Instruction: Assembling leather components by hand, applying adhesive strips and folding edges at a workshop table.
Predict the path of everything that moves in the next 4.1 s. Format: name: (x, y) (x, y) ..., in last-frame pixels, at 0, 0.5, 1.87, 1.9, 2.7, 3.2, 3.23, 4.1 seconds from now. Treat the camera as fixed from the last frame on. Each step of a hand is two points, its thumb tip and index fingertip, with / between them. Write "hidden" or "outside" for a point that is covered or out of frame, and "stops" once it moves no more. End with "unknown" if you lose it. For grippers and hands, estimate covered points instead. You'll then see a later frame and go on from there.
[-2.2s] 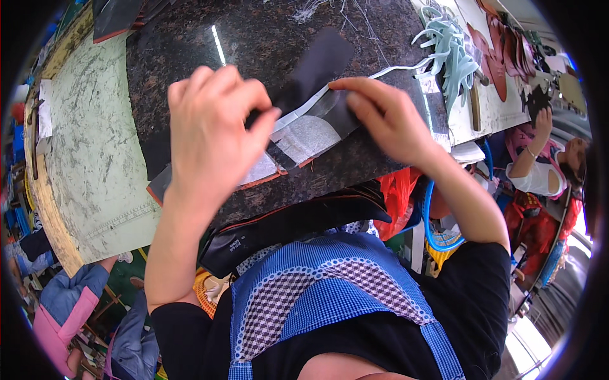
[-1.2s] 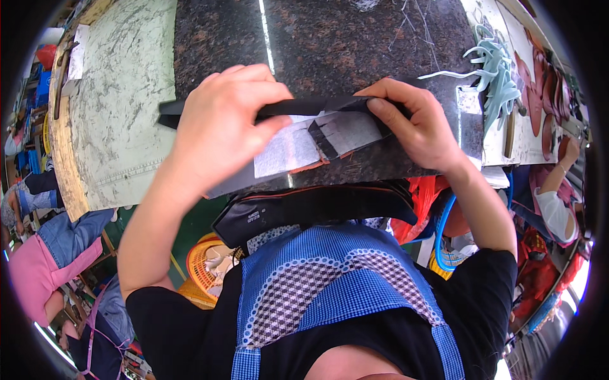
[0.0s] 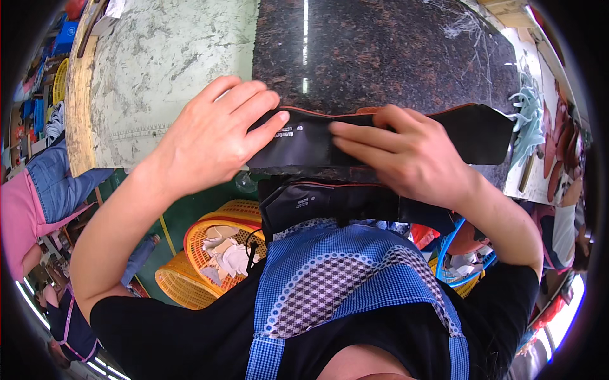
black leather shoe upper: (347, 138) (375, 137) (378, 166) (369, 157) (357, 156) (365, 144) (365, 146) (353, 216)
left hand: (245, 149)/(282, 116) (351, 161)/(364, 120) (307, 159)/(308, 142) (310, 152)/(305, 141) (305, 137)/(301, 132) (285, 164)/(303, 127) (291, 167)/(312, 130) (370, 36)/(405, 9)
right hand: (377, 166)/(339, 140) (391, 129)/(384, 121) (372, 171)/(372, 158) (377, 169)/(378, 160) (369, 161)/(345, 135) (392, 176)/(388, 163) (391, 178)/(388, 165) (378, 239)/(374, 220)

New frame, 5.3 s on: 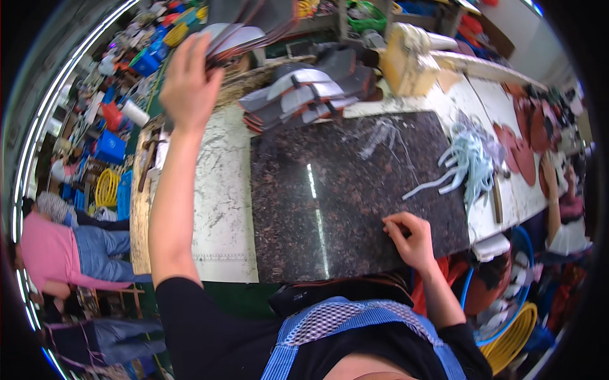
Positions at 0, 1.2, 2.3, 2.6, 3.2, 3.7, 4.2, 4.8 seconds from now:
stack of leather shoe uppers: (243, 28) (269, 159) stops
black leather shoe upper: hidden (335, 235) (340, 234) (340, 234) (349, 231) (349, 238) (352, 238) (336, 238)
light blue foam strip: hidden hidden (535, 162) (531, 232) (326, 266) (325, 253) (341, 243) (340, 236)
bundle of light blue foam strips: (468, 161) (468, 161) (455, 170) (443, 162) stops
left hand: (214, 67)/(208, 35) (330, 260)/(336, 252) (443, 177)/(455, 157) (309, 257)/(315, 244) (318, 305)/(315, 278) (306, 296)/(307, 271) (340, 283)/(343, 256) (343, 268)/(349, 248)
right hand: (389, 225)/(386, 222) (466, 142)/(468, 141) (544, 110)/(532, 107) (547, 194)/(541, 174) (317, 265)/(322, 268) (320, 257)/(338, 251) (361, 233)/(378, 225) (387, 241)/(390, 234)

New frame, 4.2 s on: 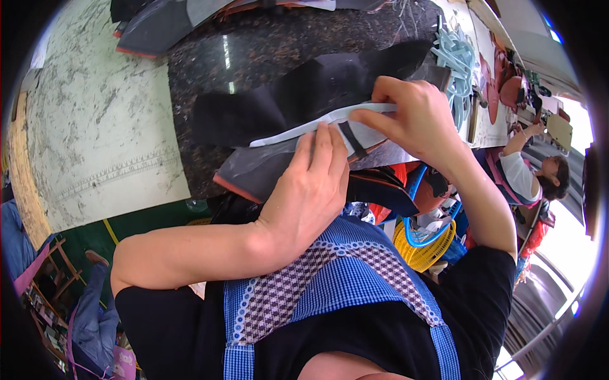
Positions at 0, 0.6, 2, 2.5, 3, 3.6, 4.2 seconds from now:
black leather shoe upper: (324, 114) (303, 112) (327, 104) (303, 131) (327, 122) (309, 134) (292, 140)
light blue foam strip: (324, 121) (328, 109) (363, 96) (265, 137) hidden hidden hidden
left hand: (319, 181)/(328, 140) (329, 160)/(340, 130) (358, 94)/(346, 73) (368, 147)/(364, 137) (333, 114)/(334, 98) (245, 123)/(257, 103) (197, 169)/(223, 138)
right hand: (360, 111)/(379, 104) (399, 130)/(399, 122) (390, 122)/(394, 90) (400, 92)/(402, 85) (381, 112)/(376, 101) (315, 146)/(324, 111) (317, 163)/(275, 142)

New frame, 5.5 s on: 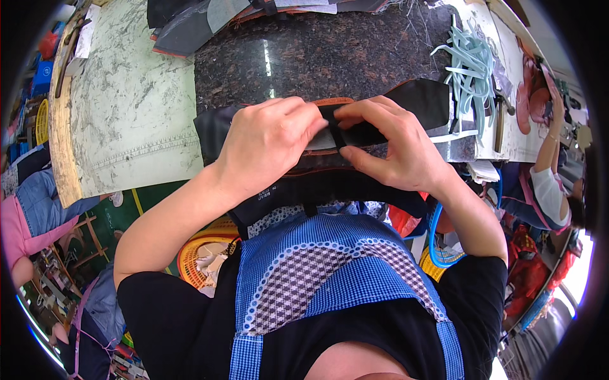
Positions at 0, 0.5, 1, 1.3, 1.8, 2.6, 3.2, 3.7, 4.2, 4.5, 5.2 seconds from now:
black leather shoe upper: (328, 128) (334, 128) (331, 131) (318, 135) (313, 195) hidden hidden hidden hidden hidden hidden
black leather shoe upper: hidden hidden hidden hidden outside (330, 110) (325, 112) (321, 109) (311, 113) (308, 115) (306, 107)
light blue foam strip: hidden hidden hidden hidden hidden (508, 68) (326, 135) (302, 134) (315, 122) (330, 115) (314, 112)
left hand: (319, 140)/(321, 122) (318, 159)/(328, 138) (320, 170)/(327, 150) (250, 191)/(258, 153) (264, 13)/outside (328, 154)/(342, 142) (286, 210)/(284, 161) (286, 201)/(285, 160) (324, 190)/(320, 137) (339, 161)/(346, 127) (364, 152)/(373, 105)
right hand: (348, 143)/(346, 120) (363, 138)/(351, 116) (358, 163)/(343, 135) (347, 155)/(338, 144) (333, 219)/(331, 207) (513, 46)/(497, 37) (342, 138)/(343, 140) (279, 137)/(299, 131) (342, 114)/(361, 113) (367, 98)/(381, 99) (396, 93)/(402, 92)

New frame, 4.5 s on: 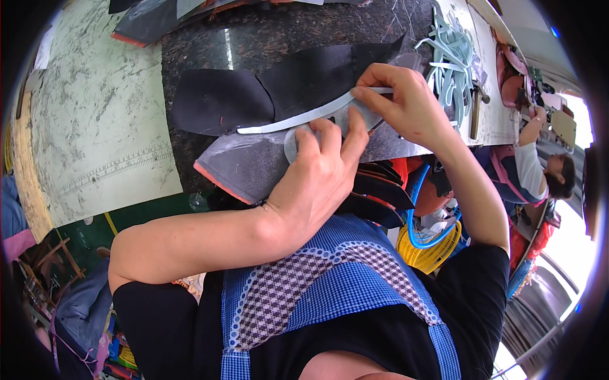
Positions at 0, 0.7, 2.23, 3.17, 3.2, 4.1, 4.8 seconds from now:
black leather shoe upper: (290, 114) (282, 107) (283, 128) (280, 139) (279, 139) (307, 127) (330, 208)
light blue foam strip: (314, 114) (296, 111) (242, 115) hidden hidden hidden hidden
left hand: (326, 162)/(332, 126) (348, 150)/(358, 101) (332, 127)/(335, 126) (205, 137)/(216, 120) (204, 141)/(216, 123) (282, 173)/(300, 142) unknown
right hand: (354, 95)/(366, 95) (380, 88)/(385, 86) (383, 126)/(374, 103) (300, 151)/(269, 114) (304, 151)/(267, 116) (331, 154)/(319, 134) (435, 132)/(432, 123)

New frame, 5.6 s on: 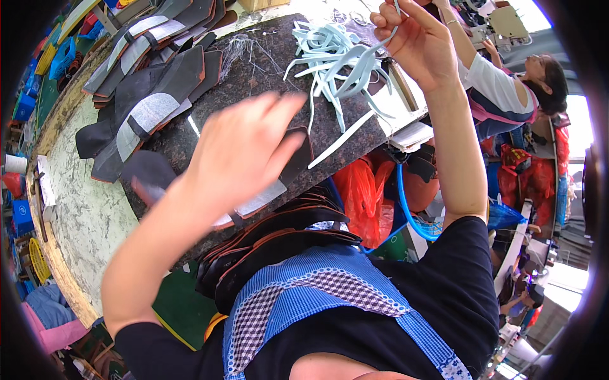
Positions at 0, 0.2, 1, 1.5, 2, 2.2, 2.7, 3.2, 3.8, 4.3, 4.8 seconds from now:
black leather shoe upper: (243, 195) (243, 195) (243, 195) (226, 181) (229, 174) (232, 171) (235, 172) (231, 168) (221, 175) (239, 165) (231, 187)
light blue foam strip: (392, 28) (412, 15) (354, 81) (240, 179) (214, 209) (229, 202) (229, 193) (243, 165) (230, 178) (262, 143) (208, 203)
bundle of light blue foam strips: (338, 62) (363, 65) (310, 59) stops
left hand: (296, 139)/(298, 102) (369, 71)/(371, 44) (176, 232)/(179, 219) (228, 258)/(220, 239) (234, 264)/(221, 237) (237, 260)/(222, 234) (261, 233)/(239, 200) (244, 211)/(242, 179) (280, 188)/(267, 150) (244, 150)/(226, 138) (282, 180)/(275, 177)
right hand: (403, 2)/(391, 7) (423, 1)/(407, 3) (361, 48)/(320, 78) (239, 181)/(248, 181) (215, 207)/(228, 208) (218, 209)/(232, 200) (247, 170)/(263, 158) (285, 136)/(299, 128) (282, 131)/(291, 124) (295, 151)/(278, 126) (291, 125)/(290, 115)

